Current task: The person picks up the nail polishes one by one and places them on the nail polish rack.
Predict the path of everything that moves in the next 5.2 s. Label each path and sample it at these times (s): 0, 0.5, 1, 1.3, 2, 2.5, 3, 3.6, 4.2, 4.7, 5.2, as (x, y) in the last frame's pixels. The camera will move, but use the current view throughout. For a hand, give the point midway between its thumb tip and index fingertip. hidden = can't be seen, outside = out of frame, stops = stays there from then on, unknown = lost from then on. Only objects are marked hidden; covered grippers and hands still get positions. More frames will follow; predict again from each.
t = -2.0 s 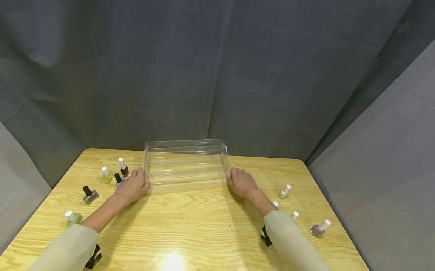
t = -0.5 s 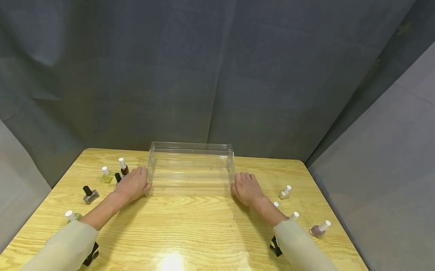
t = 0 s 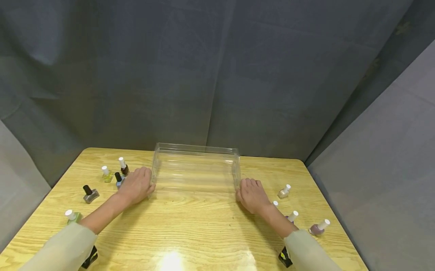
clear acrylic tiered rack: (196, 172) (200, 176) (201, 182) stops
black nail polish with white cap: (273, 207) (273, 207) (273, 207) (273, 207) (273, 207) (273, 207) (273, 207) (273, 207) (271, 208) (266, 211) (265, 211)
left hand: (159, 180) (161, 185) (161, 190) (161, 193) stops
right hand: (247, 189) (251, 195) (253, 203) (253, 206) (254, 207) (253, 205) (252, 201) (276, 199) (275, 203) (271, 207) (270, 207)

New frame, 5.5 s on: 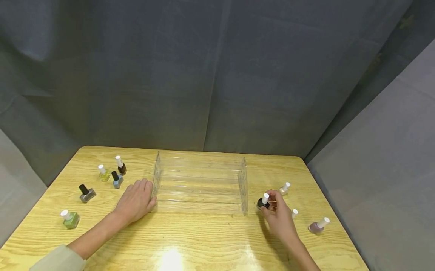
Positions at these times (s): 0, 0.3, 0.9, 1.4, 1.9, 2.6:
black nail polish with white cap: (263, 202) (257, 194) (240, 178) (222, 172) (208, 164) (184, 150)
right hand: (268, 199) (262, 192) (245, 176) (228, 170) (214, 162) (192, 149)

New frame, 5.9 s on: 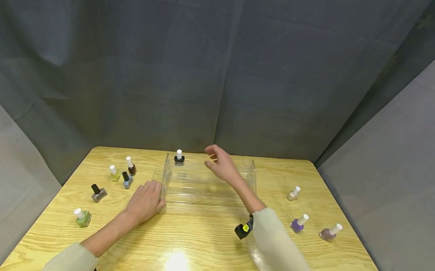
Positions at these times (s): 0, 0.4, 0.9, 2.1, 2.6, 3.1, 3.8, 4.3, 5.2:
bright purple nail polish: (299, 224) (299, 224) (299, 224) (299, 224) (299, 223) (300, 222) (299, 224) (296, 217) (269, 188)
right hand: (211, 156) (220, 162) (249, 177) (300, 204) (299, 213) (301, 217) (304, 220) (301, 212) (274, 184)

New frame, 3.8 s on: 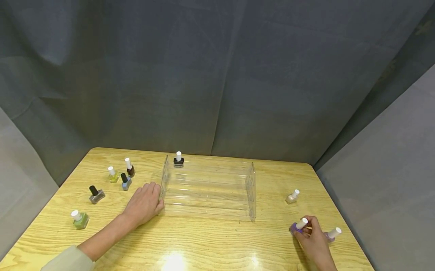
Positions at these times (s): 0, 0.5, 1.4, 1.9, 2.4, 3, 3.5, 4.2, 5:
bright purple nail polish: (298, 227) (295, 220) (268, 190) (250, 179) (233, 167) (218, 158) (214, 158) stops
right hand: (303, 223) (300, 215) (273, 186) (257, 176) (240, 163) (225, 154) (221, 154) (219, 156) (225, 155)

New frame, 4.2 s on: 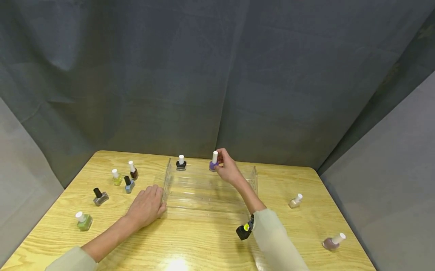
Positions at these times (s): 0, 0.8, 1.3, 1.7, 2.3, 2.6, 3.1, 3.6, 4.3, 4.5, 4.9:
mauve nail polish: (333, 242) (333, 242) (333, 242) (333, 242) (333, 242) (333, 242) (333, 242) (333, 242) (334, 242) (331, 239) (326, 228)
right hand: (221, 159) (228, 158) (251, 157) (275, 164) (306, 182) (321, 195) (331, 214) (329, 226) (333, 236) (332, 234) (327, 222)

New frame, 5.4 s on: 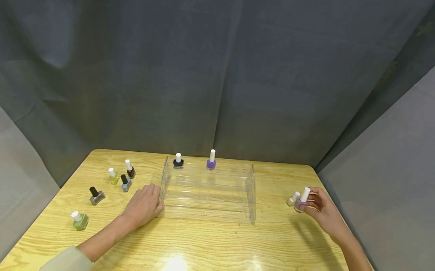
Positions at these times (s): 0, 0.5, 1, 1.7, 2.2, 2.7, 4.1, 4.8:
mauve nail polish: (302, 201) (278, 180) (262, 168) (247, 161) (244, 161) stops
right hand: (305, 197) (283, 177) (268, 165) (254, 158) (250, 159) (248, 161) (279, 164) (298, 184)

